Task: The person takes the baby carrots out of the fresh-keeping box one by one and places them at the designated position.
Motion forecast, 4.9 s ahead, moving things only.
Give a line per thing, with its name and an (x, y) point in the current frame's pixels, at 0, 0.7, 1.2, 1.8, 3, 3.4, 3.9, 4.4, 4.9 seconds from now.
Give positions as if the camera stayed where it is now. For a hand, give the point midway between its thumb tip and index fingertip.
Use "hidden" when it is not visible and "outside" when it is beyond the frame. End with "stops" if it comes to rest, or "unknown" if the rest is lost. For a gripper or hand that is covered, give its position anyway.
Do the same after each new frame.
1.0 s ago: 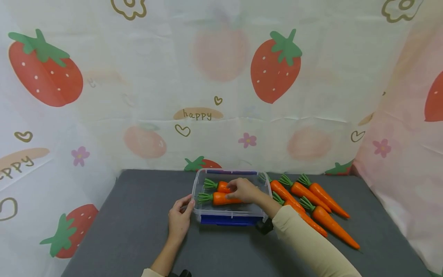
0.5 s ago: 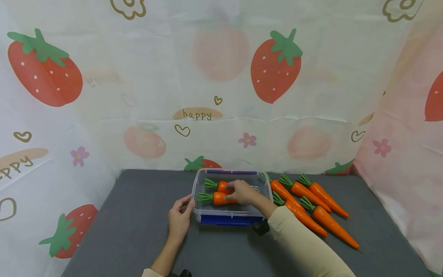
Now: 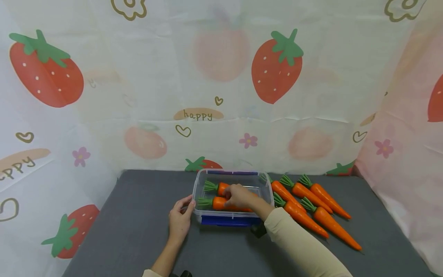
orange toy carrot with green top: (226, 204) (225, 205) (227, 199) (232, 191) (256, 168) (267, 166) (279, 164) (296, 161) (310, 160)
right hand: (220, 197) (219, 201) (221, 193) (225, 186) (246, 164) (257, 161) (269, 158) (284, 157) (297, 156)

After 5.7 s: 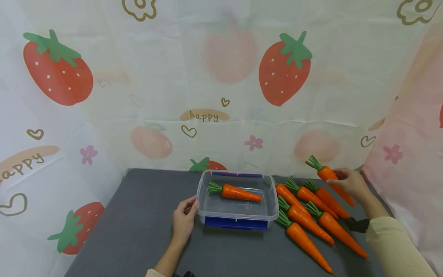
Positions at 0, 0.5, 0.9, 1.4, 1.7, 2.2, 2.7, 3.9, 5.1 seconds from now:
orange toy carrot with green top: (332, 179) (342, 191) (345, 195) (345, 201) (345, 204) stops
right hand: (318, 173) (327, 183) (331, 188) (331, 192) (330, 195) (330, 186) (317, 178) (271, 166) (248, 170)

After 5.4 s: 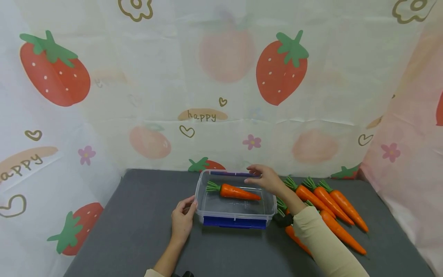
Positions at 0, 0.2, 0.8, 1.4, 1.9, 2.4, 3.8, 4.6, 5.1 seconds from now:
orange toy carrot with green top: (234, 192) (234, 192) (234, 192) (234, 192) (234, 192) (234, 192) (235, 187) (247, 179) (252, 172)
right hand: (241, 172) (238, 175) (232, 181) (228, 186) (226, 188) (227, 190) (231, 184) (241, 176) (248, 169)

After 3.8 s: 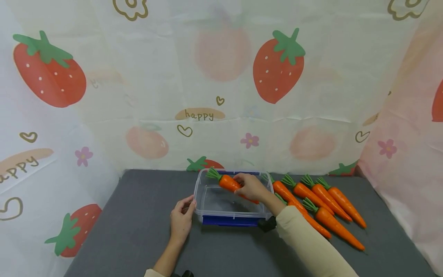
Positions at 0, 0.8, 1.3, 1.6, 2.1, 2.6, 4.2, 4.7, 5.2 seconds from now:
orange toy carrot with green top: (234, 186) (245, 178) (250, 170) (256, 167) (275, 165) (301, 171) (359, 227) (359, 231) (359, 232)
right hand: (230, 183) (240, 174) (246, 168) (251, 165) (270, 163) (295, 169) (348, 221) (346, 227) (346, 225)

